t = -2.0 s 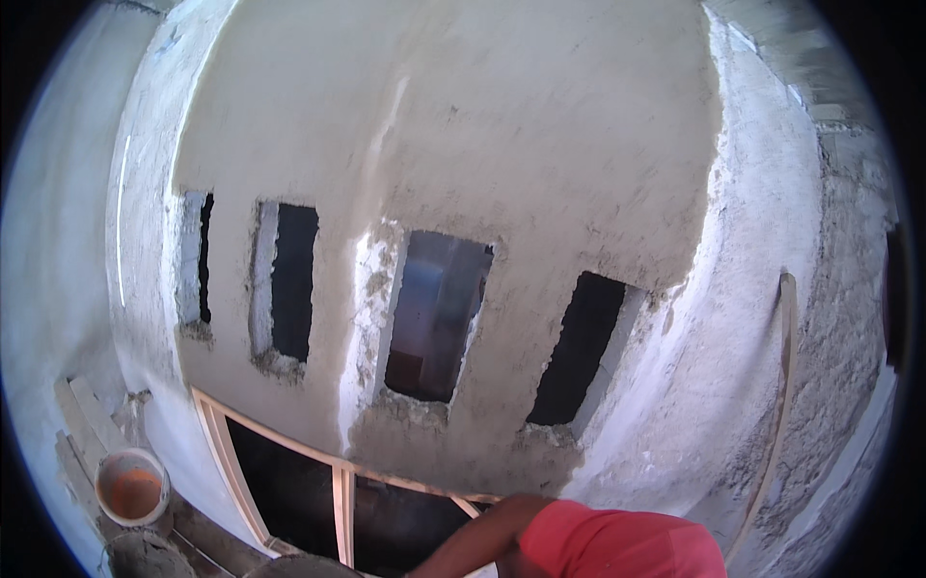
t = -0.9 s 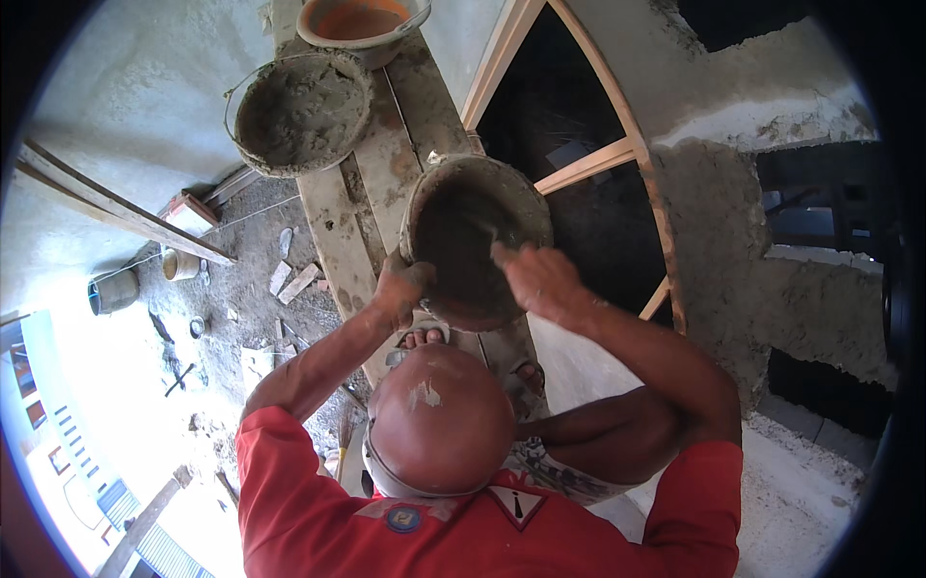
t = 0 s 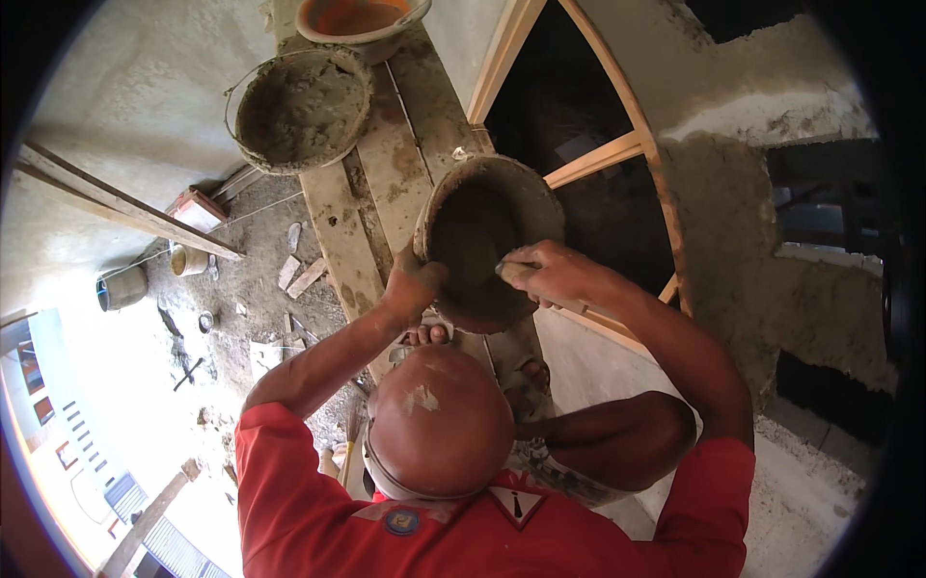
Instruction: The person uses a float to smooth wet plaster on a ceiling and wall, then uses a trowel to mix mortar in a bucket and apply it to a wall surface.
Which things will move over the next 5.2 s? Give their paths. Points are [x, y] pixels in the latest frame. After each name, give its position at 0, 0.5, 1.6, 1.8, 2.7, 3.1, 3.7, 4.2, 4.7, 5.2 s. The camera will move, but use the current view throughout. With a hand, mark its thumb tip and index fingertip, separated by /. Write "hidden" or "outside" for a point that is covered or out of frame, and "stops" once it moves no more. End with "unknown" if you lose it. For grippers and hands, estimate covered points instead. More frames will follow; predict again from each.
mortar-coated bucket: [489, 244] [472, 234] [611, 256] [703, 327] hidden hidden hidden outside outside [691, 499]
pointed trowel with wooden handle: [498, 269] [483, 270] [665, 330] [811, 352] hidden hidden hidden hidden outside [684, 540]
left hand: [449, 263]/[444, 243] [418, 274]/[421, 280] [551, 247]/[550, 242] [657, 307]/[629, 333] unknown
right hand: [521, 283]/[510, 265] [517, 299]/[515, 288] [671, 389]/[672, 378] [792, 416]/[787, 410] unknown

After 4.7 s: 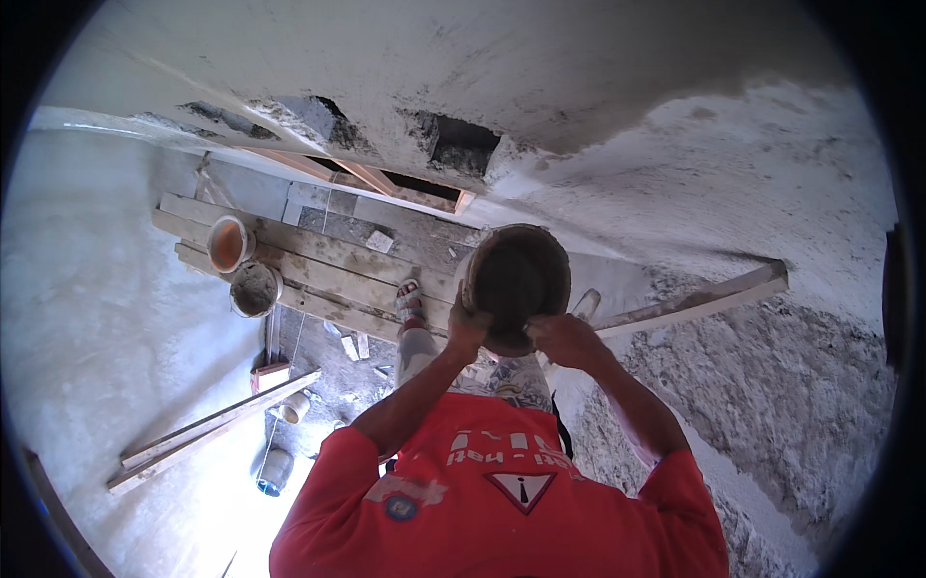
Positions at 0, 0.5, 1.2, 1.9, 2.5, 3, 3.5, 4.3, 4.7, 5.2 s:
mortar-coated bucket: [515, 288] [473, 258] [459, 241] [448, 232] [448, 241] [454, 247] [458, 248] [457, 253] [457, 246] [453, 242]
pointed trowel with wooden handle: [521, 325] [478, 280] [486, 257] [482, 238] [535, 192] [517, 215] [525, 203] [506, 230] [481, 254] [479, 249]
left hand: [486, 314]/[472, 281] [448, 275]/[445, 249] [443, 250]/[447, 237] [430, 244]/[433, 232] [430, 250]/[434, 236] [436, 254]/[440, 239] [438, 257]/[442, 239] [439, 258]/[440, 240] [439, 254]/[438, 233] [435, 253]/[438, 233]
right hand: [541, 335]/[540, 325] [488, 296]/[493, 290] [499, 266]/[499, 255] [504, 258]/[507, 244] [540, 227]/[550, 211] [543, 235]/[540, 220] [548, 234]/[547, 216] [523, 252]/[527, 232] [499, 261]/[491, 252] [503, 265]/[500, 250]

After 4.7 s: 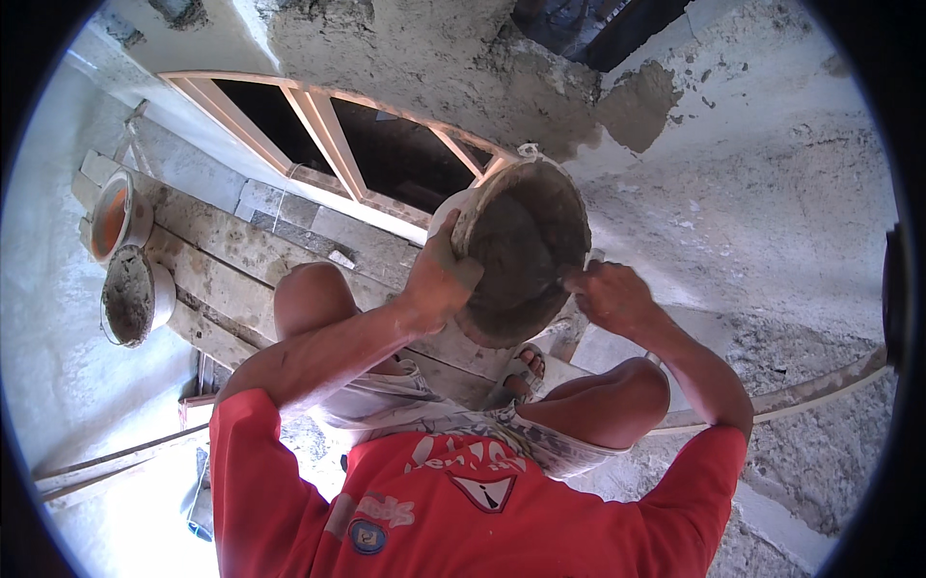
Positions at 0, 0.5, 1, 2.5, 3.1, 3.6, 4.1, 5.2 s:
mortar-coated bucket: [517, 251] [521, 235] [521, 243] [527, 266] [512, 268] stops
pointed trowel with wooden handle: [550, 277] [556, 264] [686, 226] [741, 187] hidden [654, 174] [758, 149] [603, 257]
left hand: [474, 264]/[470, 220] [474, 257]/[482, 212] [477, 254]/[486, 222] [486, 273]/[492, 236] [472, 276]/[483, 243] [476, 286]/[487, 241] [479, 286]/[487, 239] [484, 279]/[489, 233]
right hand: [589, 295]/[573, 274] [606, 303]/[603, 269] [762, 277]/[761, 236] [779, 256]/[798, 204] [835, 217]/[839, 185] [698, 222]/[702, 189] [791, 222]/[804, 186] [660, 297]/[647, 266]

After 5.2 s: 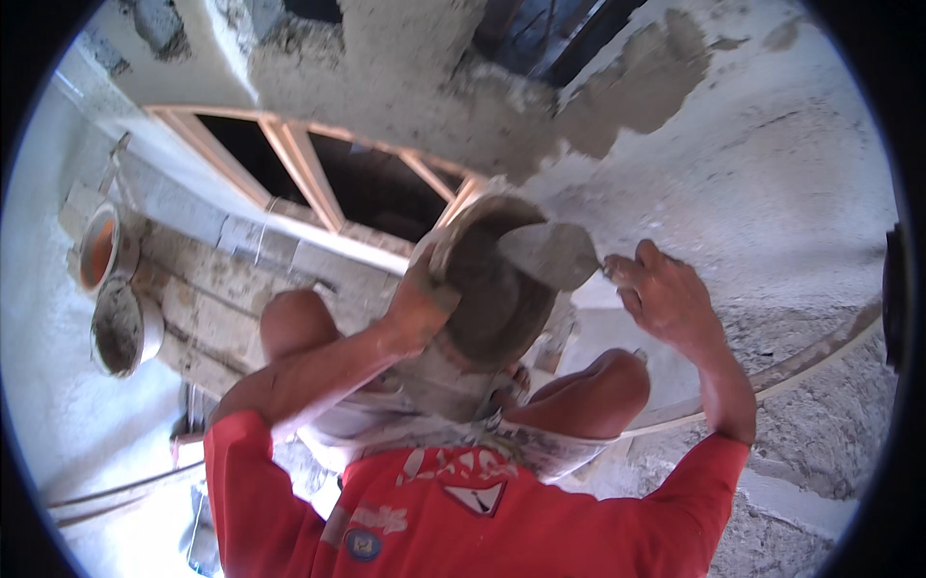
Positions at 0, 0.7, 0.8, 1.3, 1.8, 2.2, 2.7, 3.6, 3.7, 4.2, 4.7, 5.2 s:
mortar-coated bucket: [488, 282] [487, 248] [485, 246] [489, 255] [493, 262] [499, 269] [497, 271] [489, 278] [496, 279] [496, 283] [493, 283] [498, 291]
pointed trowel with wooden handle: [569, 259] [514, 271] [522, 262] [733, 217] [786, 156] [713, 139] [822, 118] [641, 187] [646, 170] [772, 102] hidden hidden
left hand: [455, 292]/[457, 248] [443, 277]/[449, 232] [441, 272]/[449, 236] [443, 273]/[450, 242] [449, 281]/[456, 240] [458, 281]/[461, 242] [455, 286]/[462, 246] [451, 293]/[457, 248] [455, 293]/[462, 248] [456, 291]/[464, 251] [454, 294]/[460, 250] [454, 300]/[459, 255]
right hand: [630, 290]/[613, 262] [557, 297]/[555, 272] [571, 291]/[568, 263] [788, 279]/[781, 223] [810, 208]/[810, 173] [755, 187]/[756, 155] [847, 187]/[856, 151] [708, 225]/[704, 190] [700, 211]/[698, 175] [811, 171]/[815, 138] unknown

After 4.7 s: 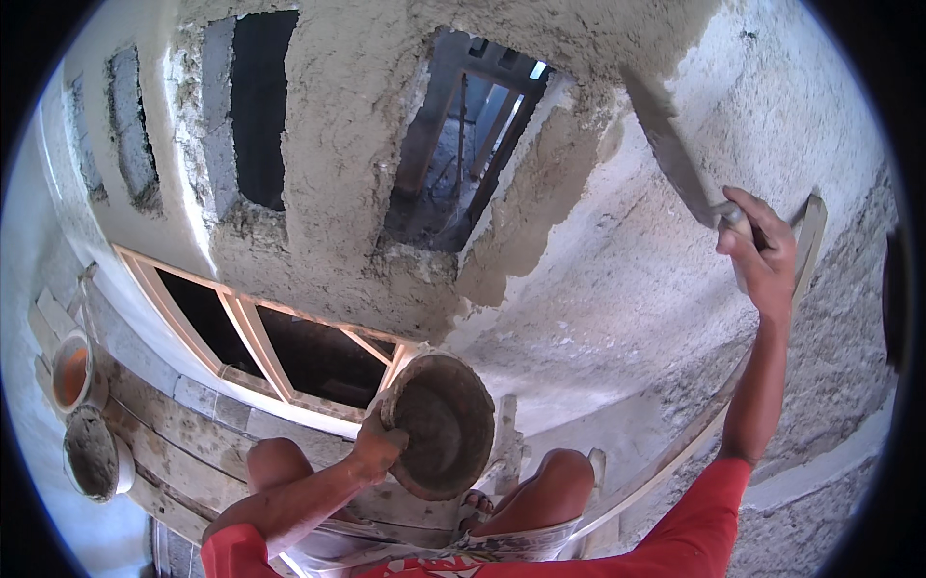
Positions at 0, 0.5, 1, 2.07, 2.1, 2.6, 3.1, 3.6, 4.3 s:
pointed trowel with wooden handle: [692, 179] [763, 160] [618, 212] [493, 407] [487, 410] [463, 423] [609, 314] [758, 111] [698, 137]
right hand: [725, 240]/[725, 194] [747, 218]/[730, 200] [658, 250]/[657, 226] [534, 420]/[526, 407] [526, 423]/[520, 409] [504, 434]/[498, 417] [678, 332]/[672, 293] [775, 161]/[760, 142] [739, 167]/[734, 142]

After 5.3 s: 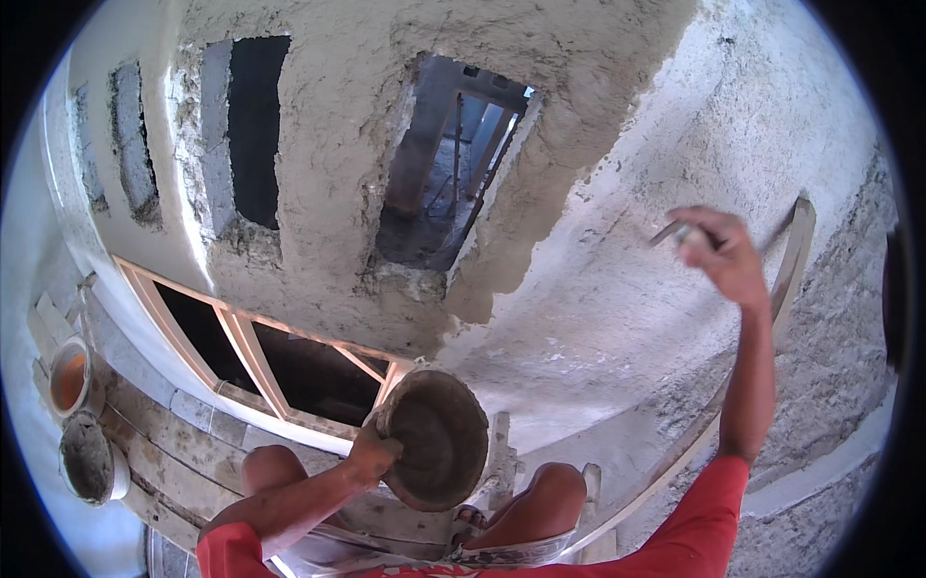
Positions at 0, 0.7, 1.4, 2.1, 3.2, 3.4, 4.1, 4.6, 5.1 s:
mortar-coated bucket: [428, 439] [434, 441] [431, 444] [429, 430] [418, 420] [424, 419] [418, 418] [413, 415] [416, 409]
pointed trowel with wooden handle: [660, 236] [704, 135] [720, 114] [448, 439] [594, 122] [702, 71] [458, 443] [436, 410] [555, 216]
left hand: [401, 450]/[405, 418] [405, 451]/[408, 418] [404, 450]/[403, 417] [400, 440]/[399, 411] [388, 438]/[385, 405] [393, 436]/[394, 404] [392, 425]/[389, 403] [382, 428]/[378, 410] [377, 428]/[375, 396]
right hand: [681, 240]/[672, 209] [737, 169]/[737, 142] [742, 179]/[728, 152] [473, 444]/[461, 430] [663, 153]/[646, 139] [724, 125]/[714, 112] [484, 440]/[477, 433] [490, 424]/[478, 402] [637, 244]/[616, 183]

